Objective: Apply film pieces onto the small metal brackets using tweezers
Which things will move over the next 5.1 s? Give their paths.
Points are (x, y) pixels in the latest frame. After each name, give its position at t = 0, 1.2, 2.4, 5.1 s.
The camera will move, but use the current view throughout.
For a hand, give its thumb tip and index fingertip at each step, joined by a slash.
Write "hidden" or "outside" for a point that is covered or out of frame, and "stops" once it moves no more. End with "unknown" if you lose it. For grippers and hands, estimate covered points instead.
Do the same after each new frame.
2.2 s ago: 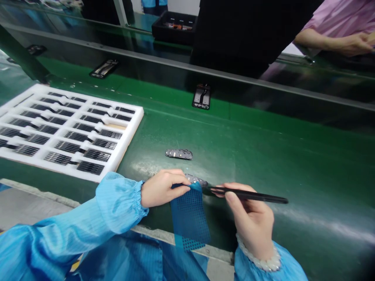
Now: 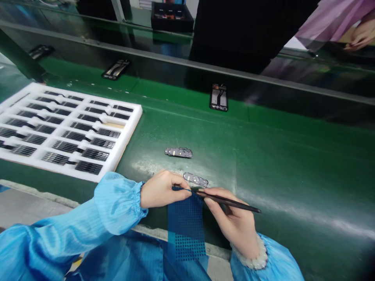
black tweezers: (229, 202) (236, 182) (233, 182) hidden
blue film sheet: (189, 224) (182, 228) stops
left hand: (189, 192)/(189, 197) (193, 180)/(195, 180) (193, 180)/(195, 180) (115, 122)/(123, 114)
right hand: (207, 199)/(204, 193) (219, 180)/(217, 178) (218, 180)/(216, 178) unknown

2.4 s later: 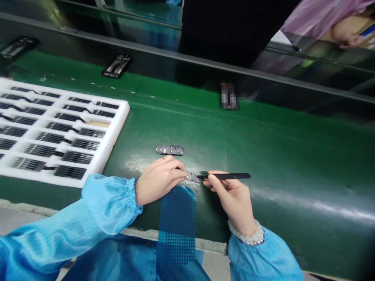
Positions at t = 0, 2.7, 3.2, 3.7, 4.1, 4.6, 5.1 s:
stack of metal brackets: hidden hidden hidden hidden hidden (108, 115) (181, 176)
left hand: (185, 177)/(187, 177) (99, 120)/(108, 112) (104, 130)/(107, 117) (99, 116)/(104, 116) (99, 119)/(106, 113) (110, 120)/(117, 116) (166, 176)/(178, 172)

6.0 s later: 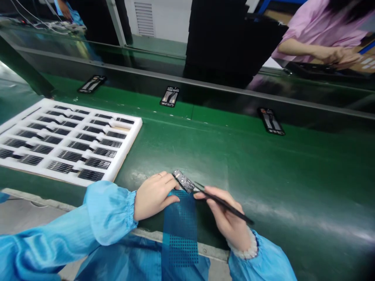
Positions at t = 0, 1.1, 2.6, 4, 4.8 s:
blue film sheet: (180, 229) (183, 219) (185, 216) (174, 220) (174, 222)
stack of metal brackets: (183, 181) (188, 173) stops
left hand: (178, 200)/(177, 191) (188, 194)/(198, 187) (189, 196)/(186, 198) (185, 198)/(186, 202) (186, 200)/(187, 202)
right hand: (207, 198)/(204, 187) (207, 198)/(204, 186) (210, 199)/(207, 192) (206, 201)/(202, 194) (207, 199)/(204, 195)

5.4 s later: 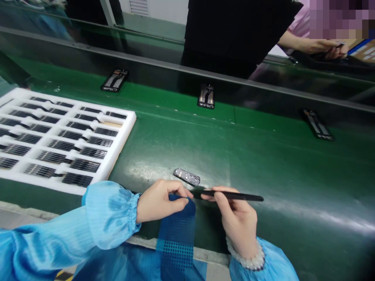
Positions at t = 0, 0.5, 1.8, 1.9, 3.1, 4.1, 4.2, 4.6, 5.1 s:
black tweezers: (230, 195) (226, 180) (226, 183) (225, 183) (226, 205) (212, 211) (212, 211) (212, 211) (216, 210)
small metal bracket: (187, 176) (187, 176) (187, 176) (187, 176) (190, 177) (190, 163) (190, 164) (190, 155) (182, 157)
left hand: (185, 201)/(186, 205) (184, 195)/(183, 199) (183, 195)/(184, 200) (183, 195)/(184, 200) (185, 177)/(187, 170) (181, 168)/(180, 165) (181, 162)/(185, 162) (183, 156)/(184, 154) (179, 207)/(182, 191)
right hand: (215, 193)/(212, 189) (215, 176)/(212, 176) (213, 180)/(209, 179) (212, 181)/(209, 180) (208, 201)/(207, 191) (198, 205)/(195, 197) (198, 206)/(195, 197) (198, 206)/(195, 198) (201, 204)/(198, 197)

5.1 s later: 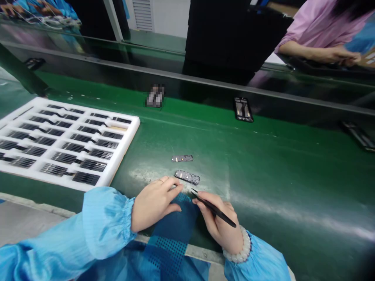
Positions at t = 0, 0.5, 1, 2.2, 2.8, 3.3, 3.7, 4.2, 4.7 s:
black tweezers: (214, 208) (215, 204) (211, 204) (229, 202) (223, 201) (231, 188) (224, 179) stops
blue film sheet: (173, 232) (179, 235) (187, 232) (188, 229) (183, 229) (179, 225) (176, 226) stops
left hand: (180, 207)/(183, 192) (185, 210)/(187, 188) (186, 200)/(194, 192) (189, 198)/(186, 205) (189, 200)/(188, 206) (189, 197)/(188, 200) (187, 196)/(184, 200) stops
right hand: (200, 203)/(197, 196) (206, 199)/(201, 186) (203, 199)/(197, 189) (213, 201)/(210, 193) (207, 202)/(204, 196) (215, 186)/(213, 183) (212, 176)/(211, 175) stops

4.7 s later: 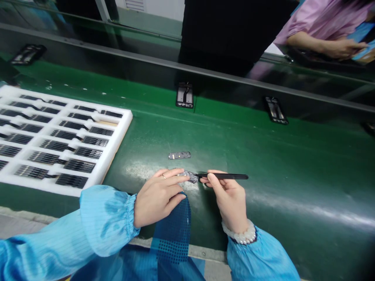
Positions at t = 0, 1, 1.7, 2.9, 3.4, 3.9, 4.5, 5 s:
black tweezers: (222, 176) (234, 187) (204, 182) (210, 180) (199, 155) (194, 154) (233, 185) (219, 196)
blue film sheet: (173, 228) (174, 228) (171, 232) (167, 235) (167, 238) (167, 240) (173, 227) (172, 225)
stack of metal brackets: (187, 177) (187, 177) (181, 178) (184, 187) (186, 184) stops
small metal bracket: (187, 176) (187, 176) (182, 176) (187, 178) (181, 155) stops
right hand: (209, 174)/(207, 172) (215, 181)/(214, 171) (190, 185)/(192, 176) (196, 184)/(199, 176) (189, 158)/(189, 153) (186, 158)/(185, 152) (223, 177)/(214, 164) (203, 196)/(199, 191)

